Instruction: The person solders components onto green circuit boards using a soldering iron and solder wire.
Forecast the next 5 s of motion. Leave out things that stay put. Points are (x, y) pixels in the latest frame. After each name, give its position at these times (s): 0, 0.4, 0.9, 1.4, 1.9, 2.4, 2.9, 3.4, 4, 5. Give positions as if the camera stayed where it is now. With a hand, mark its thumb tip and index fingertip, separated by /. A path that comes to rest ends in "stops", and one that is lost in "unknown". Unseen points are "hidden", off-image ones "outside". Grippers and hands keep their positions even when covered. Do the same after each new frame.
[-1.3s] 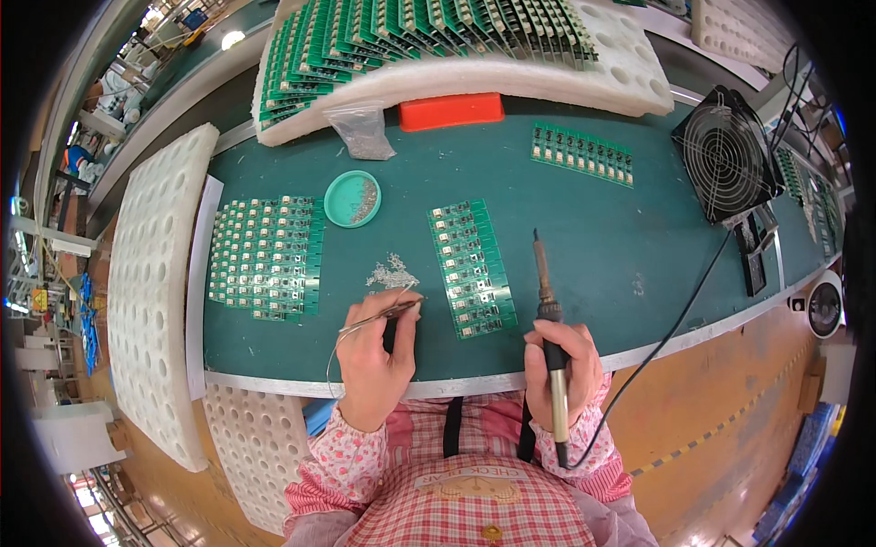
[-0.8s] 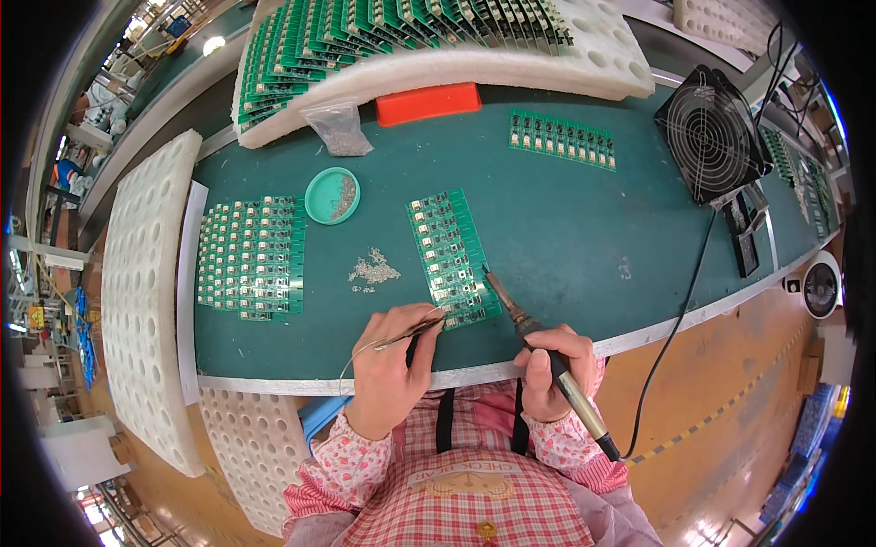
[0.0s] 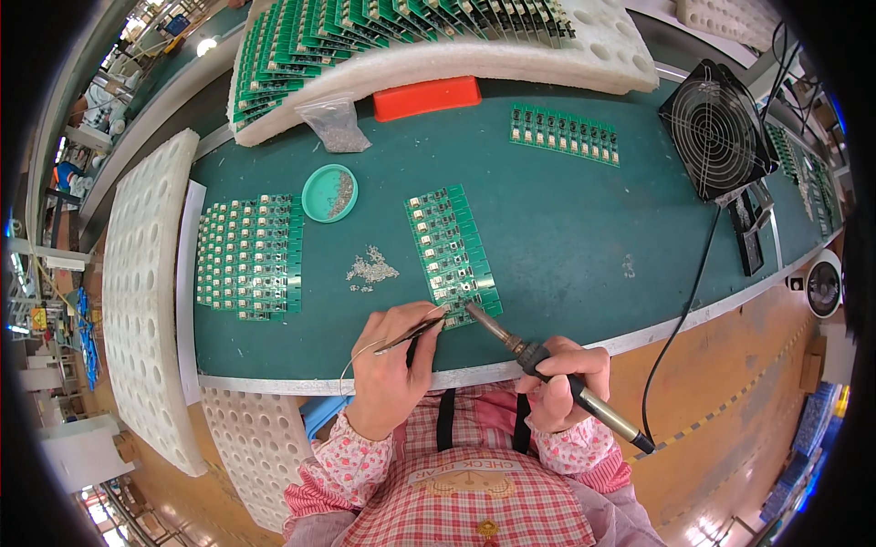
soldering iron: (558, 377) (552, 380) (564, 374) (549, 375) (540, 382) (563, 369) (562, 357) (563, 359) (564, 362) (562, 372)
metal tweezers: (409, 335) (413, 334) (415, 334) (418, 335) (417, 334) (417, 333) (345, 303) (358, 293) (360, 306) (414, 347)
thin solder wire: (376, 343) (378, 343) (378, 344) (379, 344) (378, 344) (378, 345) (316, 326) (325, 320) (326, 328) (381, 355)
right hand: (542, 376)/(544, 360) (536, 385)/(540, 368) (536, 364)/(539, 356) (516, 361)/(520, 357) (507, 367)/(513, 364) (541, 360)/(547, 350) (542, 345)/(547, 333) (544, 351)/(550, 338) (549, 354)/(550, 339) (548, 367)/(548, 350)

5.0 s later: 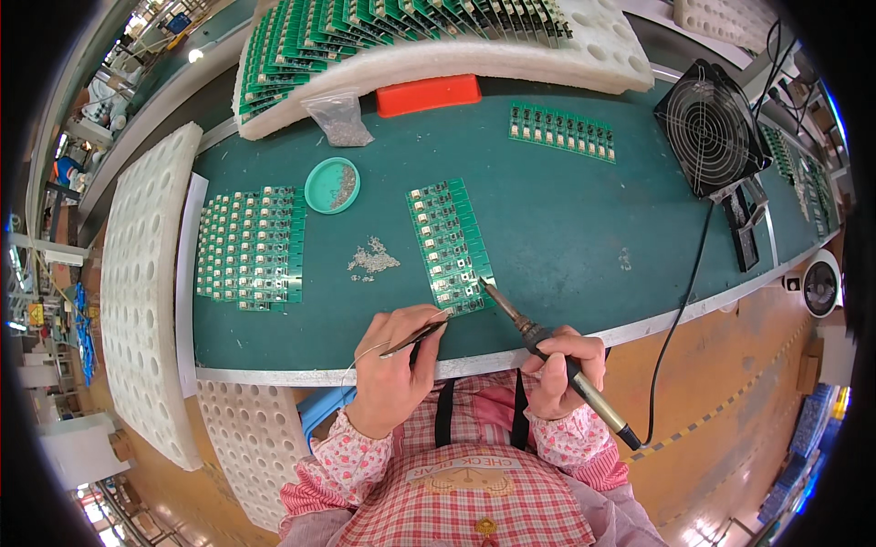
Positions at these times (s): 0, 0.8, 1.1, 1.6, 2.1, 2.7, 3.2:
soldering iron: (560, 361) (548, 383) (546, 382) (536, 384) (524, 394) (545, 386) (555, 383)
metal tweezers: (413, 338) (416, 338) (415, 339) (417, 339) (419, 336) (418, 333) (373, 356)
thin solder wire: (381, 346) (381, 345) (380, 347) (382, 346) (383, 345) (381, 343) (322, 370)
left hand: (431, 329)/(438, 314) (434, 330)/(437, 315) (434, 330)/(437, 315) (435, 330)/(440, 314) (437, 331)/(440, 314) (436, 331)/(439, 315) (381, 347)/(381, 334)
right hand: (547, 356)/(546, 340) (532, 390)/(537, 375) (531, 386)/(535, 373) (509, 376)/(516, 371) (499, 383)/(503, 379) (520, 379)/(528, 372) (539, 378)/(540, 366)

